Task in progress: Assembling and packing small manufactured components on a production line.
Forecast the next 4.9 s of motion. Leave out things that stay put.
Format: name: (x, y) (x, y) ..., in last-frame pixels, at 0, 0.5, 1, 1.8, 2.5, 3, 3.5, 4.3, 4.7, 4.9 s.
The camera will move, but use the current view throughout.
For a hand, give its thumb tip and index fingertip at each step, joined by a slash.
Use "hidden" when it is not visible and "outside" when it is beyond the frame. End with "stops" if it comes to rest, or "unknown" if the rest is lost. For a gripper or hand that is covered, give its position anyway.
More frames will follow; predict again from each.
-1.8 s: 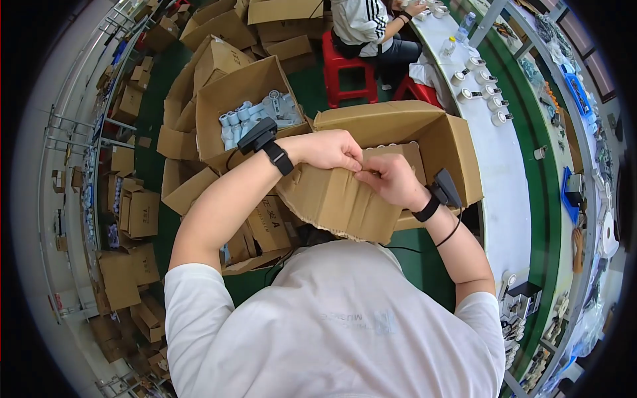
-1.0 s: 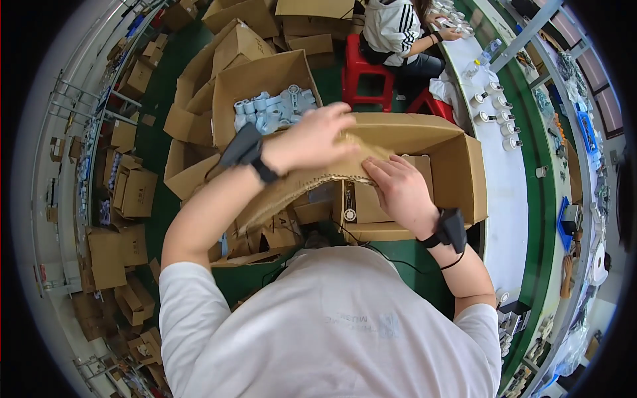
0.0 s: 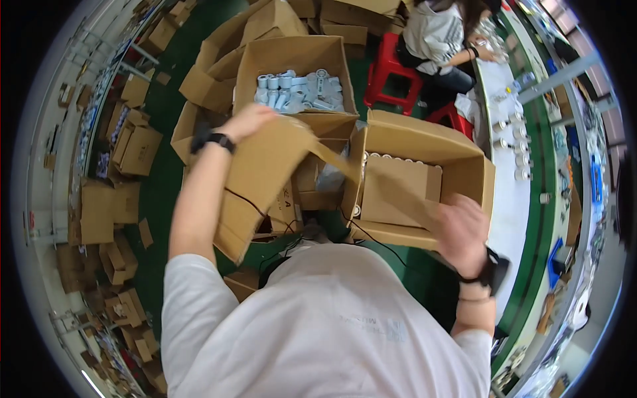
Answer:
large brown cardboard sheet: (259, 179) (174, 236) (168, 167) hidden hidden hidden hidden hidden hidden hidden
small torn cardboard piece: (403, 199) (285, 167) (232, 197) (384, 187) (363, 190) stops
left hand: (274, 121)/(275, 128) (139, 194)/(145, 194) (149, 153)/(149, 154) (368, 225)/(369, 222) (375, 235)/(376, 228) (373, 237)/(378, 226) (359, 244)/(366, 230) stops
right hand: (447, 217)/(446, 208) (310, 161)/(307, 161) (232, 154)/(224, 185) (391, 202)/(391, 199) (371, 203)/(373, 202) (376, 205)/(380, 204) (377, 223)/(377, 222) (389, 223)/(384, 221) (366, 218)/(363, 216) (376, 224)/(375, 222)

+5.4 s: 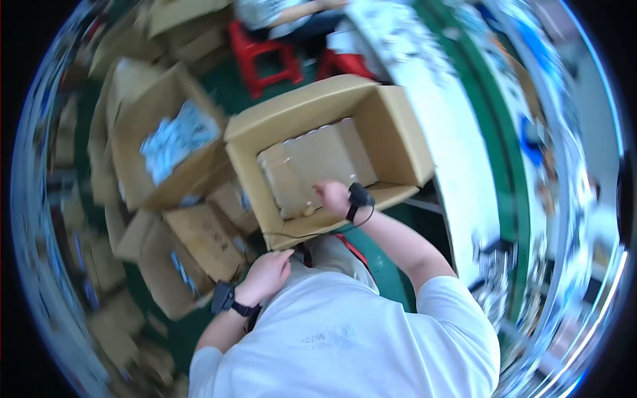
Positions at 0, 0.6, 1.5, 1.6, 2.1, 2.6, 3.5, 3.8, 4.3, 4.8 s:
red plastic stool: (353, 254) (353, 254) (357, 273) (353, 274) (362, 258) (367, 263) (448, 276) stops
left hand: (288, 266)/(292, 254) (279, 248)/(281, 243) (395, 253)/(395, 253) (386, 259)/(385, 259) (364, 273)/(361, 270) (368, 270)/(365, 268) (420, 245)/(418, 243) (497, 299)/(519, 298) (535, 320)/(553, 325) (524, 298)/(547, 294)
right hand: (323, 197)/(321, 192) (431, 295)/(437, 291) (468, 271)/(475, 267) (469, 272)/(476, 267) (473, 264)/(479, 261) (467, 270)/(476, 266) (468, 264)/(476, 261) (469, 260)/(477, 258) (463, 258)/(471, 257) (470, 261)/(479, 267)

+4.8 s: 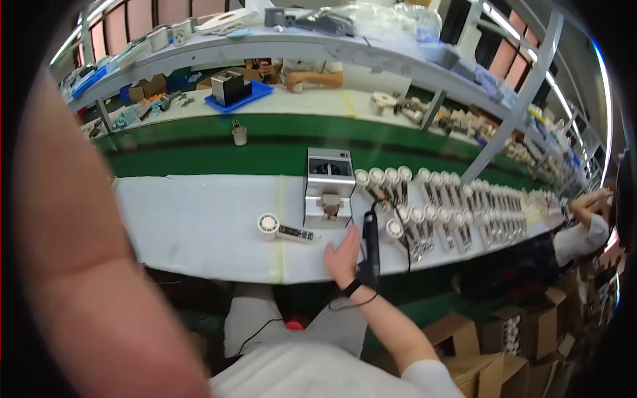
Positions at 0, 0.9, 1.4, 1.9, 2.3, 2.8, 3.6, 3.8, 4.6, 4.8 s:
red plastic stool: (296, 323) (298, 327) (295, 321) (290, 312) (285, 303) hidden hidden hidden hidden hidden
white handheld fan with exposed circuit board: (278, 228) (278, 228) (278, 228) (278, 228) (284, 251) (289, 254) (289, 254) (291, 255) (285, 259) (284, 251)
black electric screwdriver: (371, 242) (371, 242) (371, 242) (371, 242) (370, 243) (380, 233) (403, 215) (399, 213) (362, 225) (375, 222)
left hand: (286, 191)/(237, 69) (256, 287)/(258, 269) (234, 276)/(235, 261) (237, 245)/(236, 222) (274, 265)/(278, 235) (302, 213)/(294, 164) (292, 225)/(286, 181) (282, 272)/(282, 238) (279, 275)/(276, 245) (290, 268)/(286, 240)
right hand: (334, 252)/(351, 234) (300, 323)/(298, 322) (298, 314)/(295, 310) (285, 298)/(283, 292) (371, 255)/(382, 250) (370, 245)/(368, 229) (378, 224)/(386, 207) (382, 218)/(395, 195) (341, 227)/(353, 211) (359, 221)/(374, 207)

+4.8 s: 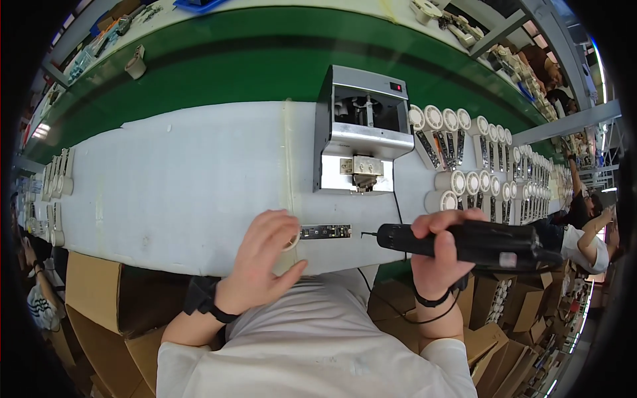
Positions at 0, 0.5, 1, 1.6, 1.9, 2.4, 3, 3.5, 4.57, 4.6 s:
black electric screwdriver: (463, 244) (467, 311) (452, 321) (433, 272) (404, 199) (406, 157) (490, 243) (523, 286) (474, 285) (464, 280)
left hand: (307, 260)/(301, 222) (359, 287)/(361, 278) (350, 293)/(354, 286) (337, 294)/(337, 273) (412, 322)/(446, 318) (404, 304)/(442, 284) (384, 344)/(401, 349) (389, 336)/(395, 317) (292, 283)/(292, 260) (283, 267)/(279, 245)
right hand: (438, 232)/(464, 210) (448, 318)/(479, 275) (426, 329)/(459, 285) (378, 264)/(414, 235) (358, 198)/(392, 180) (354, 173)/(391, 145) (474, 198)/(476, 190) (505, 247)/(531, 224) (476, 279)/(500, 228) (459, 281)/(489, 230)

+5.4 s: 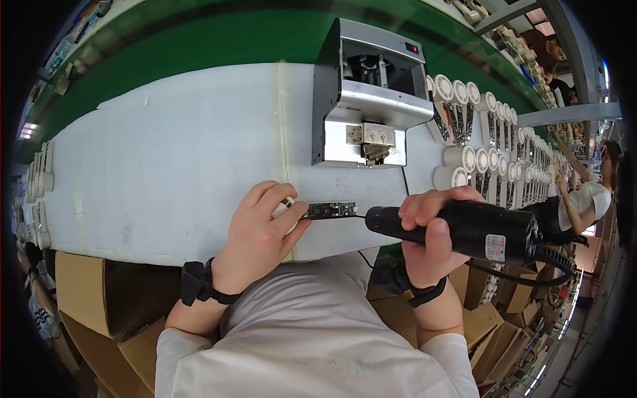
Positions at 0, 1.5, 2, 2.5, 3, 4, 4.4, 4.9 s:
white handheld fan with exposed circuit board: (305, 211) (294, 230) (298, 242) stops
black electric screwdriver: (453, 228) (457, 200) (412, 162) (419, 179) stops
left hand: (302, 222)/(303, 208) (295, 243)/(301, 228) (339, 262)/(339, 257) (359, 346)/(359, 337) (367, 301)/(391, 271) (265, 195)/(290, 183) (375, 323)/(386, 307) (361, 296)/(367, 286)
right hand: (431, 228)/(457, 184) (458, 182)/(466, 166) (412, 155)/(430, 129) (234, 345)/(188, 320) (241, 260)/(227, 302) (233, 298)/(224, 271) (382, 134)/(373, 119) (392, 128)/(396, 110)

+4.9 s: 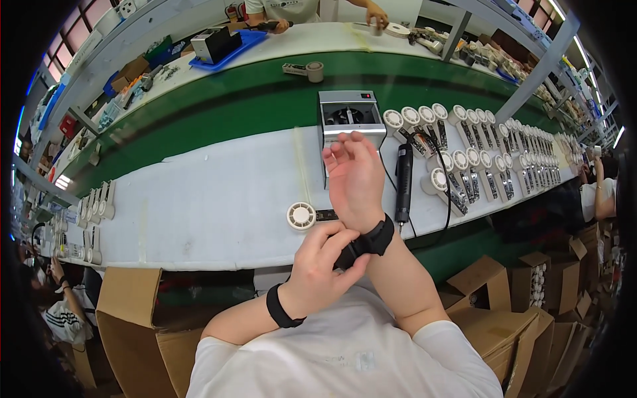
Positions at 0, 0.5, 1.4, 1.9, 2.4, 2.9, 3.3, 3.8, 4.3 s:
white handheld fan with exposed circuit board: (312, 216) (312, 216) (312, 216) (312, 216) (312, 216) (312, 216) (321, 206) (318, 201) (318, 202)
black electric screwdriver: (403, 183) (403, 183) (403, 183) (403, 183) (403, 183) (406, 185) (459, 192) (401, 137) (390, 131)
left hand: (361, 256)/(354, 232) (361, 271)/(364, 247) (360, 251)/(349, 222) (243, 151)/(247, 146) (250, 150)/(252, 145) (301, 240)/(289, 206) (320, 240)/(311, 209) stops
right hand: (351, 141)/(353, 133) (348, 144)/(351, 133) (365, 141)/(369, 130) (273, 260)/(269, 230) (268, 276)/(270, 233) (403, 186)/(420, 173) (447, 178)/(447, 162) (395, 132)/(406, 102) (367, 130)/(379, 107)

